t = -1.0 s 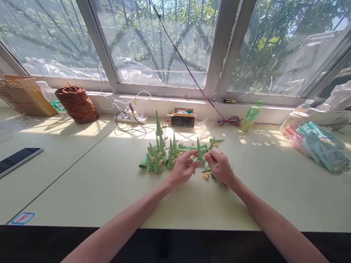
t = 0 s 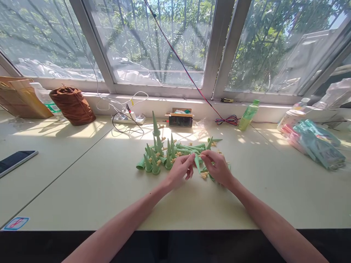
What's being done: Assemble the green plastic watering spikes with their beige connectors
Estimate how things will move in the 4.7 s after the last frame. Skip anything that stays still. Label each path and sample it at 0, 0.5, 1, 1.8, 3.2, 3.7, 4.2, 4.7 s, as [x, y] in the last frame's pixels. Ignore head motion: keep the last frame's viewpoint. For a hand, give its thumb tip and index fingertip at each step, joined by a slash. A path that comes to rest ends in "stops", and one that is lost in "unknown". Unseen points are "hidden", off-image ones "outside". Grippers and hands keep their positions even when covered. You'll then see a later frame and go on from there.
green plastic watering spike: [197, 161] [199, 164] [196, 157] [194, 156] [194, 153] [196, 157] [197, 155] [197, 160]
left hand: [195, 154]/[195, 168] [198, 158]/[197, 164] [201, 163]/[199, 160] [198, 159]/[194, 155] [199, 160]/[197, 160] [198, 161]/[201, 158] [197, 158]/[196, 156] [195, 154]/[196, 165]

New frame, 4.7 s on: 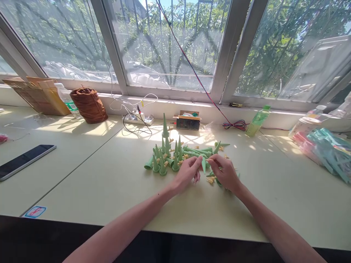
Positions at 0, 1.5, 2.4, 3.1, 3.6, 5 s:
left hand: [203, 157]/[203, 168] [205, 164]/[205, 160] [203, 157]/[205, 172] [208, 166]/[209, 158] [207, 164]/[207, 155] [211, 169]/[205, 163]
right hand: [209, 160]/[211, 167] [211, 160]/[215, 170] stops

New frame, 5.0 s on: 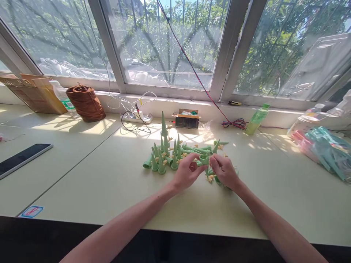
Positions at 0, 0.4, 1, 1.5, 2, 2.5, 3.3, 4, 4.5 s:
left hand: [210, 167]/[204, 162] [207, 166]/[206, 160] [201, 153]/[202, 171] [204, 158]/[200, 169] [208, 165]/[207, 164] [206, 163]/[206, 161] [204, 158]/[201, 168] [207, 164]/[202, 160] [205, 164]/[205, 159]

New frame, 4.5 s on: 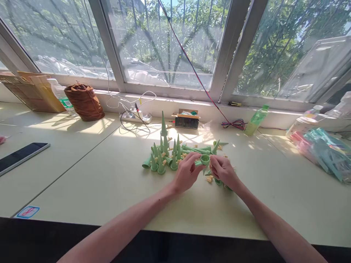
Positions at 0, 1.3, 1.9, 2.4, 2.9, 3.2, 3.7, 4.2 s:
green plastic watering spike: [205, 161] [200, 169] stops
left hand: [205, 165]/[205, 159] [204, 159]/[202, 157] [205, 160]/[200, 157] [205, 158]/[200, 158] [203, 157]/[199, 155] [205, 159]/[200, 156] [205, 161]/[202, 155] [205, 161]/[202, 154]
right hand: [210, 156]/[215, 169] [204, 162]/[210, 172] [204, 164]/[210, 172] [204, 164]/[209, 171] [204, 162]/[210, 169] stops

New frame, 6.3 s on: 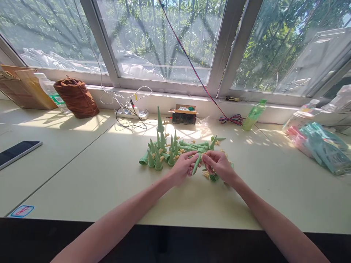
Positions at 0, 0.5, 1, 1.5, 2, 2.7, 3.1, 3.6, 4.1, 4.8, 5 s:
small beige connector: [203, 156] [203, 157] [204, 157] [204, 158] [203, 159] [202, 158] [203, 158] [219, 145] hidden hidden hidden
left hand: [202, 154]/[202, 157] [201, 153]/[200, 162] [202, 154]/[203, 161] [202, 154]/[204, 153] [202, 156]/[204, 154] [202, 156]/[202, 153] [202, 155]/[201, 151] [202, 163]/[204, 156] [201, 166]/[202, 161] [201, 162]/[201, 166] [201, 162]/[200, 167]
right hand: [202, 155]/[205, 164] [204, 157]/[205, 164] [208, 155]/[207, 165] [203, 158]/[205, 165] [202, 158]/[208, 167] [203, 157]/[209, 168] [202, 157]/[207, 168] [222, 140]/[218, 151] [228, 137]/[225, 143] [211, 151]/[212, 152] [209, 153]/[212, 156]

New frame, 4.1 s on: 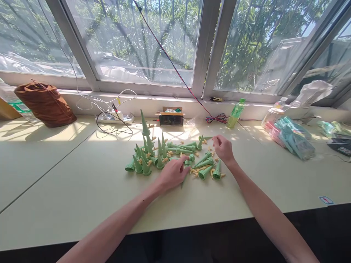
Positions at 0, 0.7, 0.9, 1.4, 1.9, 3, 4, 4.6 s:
small beige connector: hidden hidden hidden hidden [191, 142] [189, 153] [187, 153] [187, 154]
left hand: [190, 167]/[192, 161] [189, 163]/[190, 167] [189, 163]/[189, 167] [186, 164]/[186, 168] [189, 157]/[189, 161] [190, 164]/[194, 162] [179, 151]/[183, 150] [180, 152]/[184, 151]
right hand: [214, 136]/[212, 142] [199, 151]/[200, 152] [198, 153]/[201, 156] [198, 152]/[200, 155] [191, 142]/[190, 145] [193, 153]/[189, 153] [193, 154]/[190, 155] [191, 156]/[188, 156]

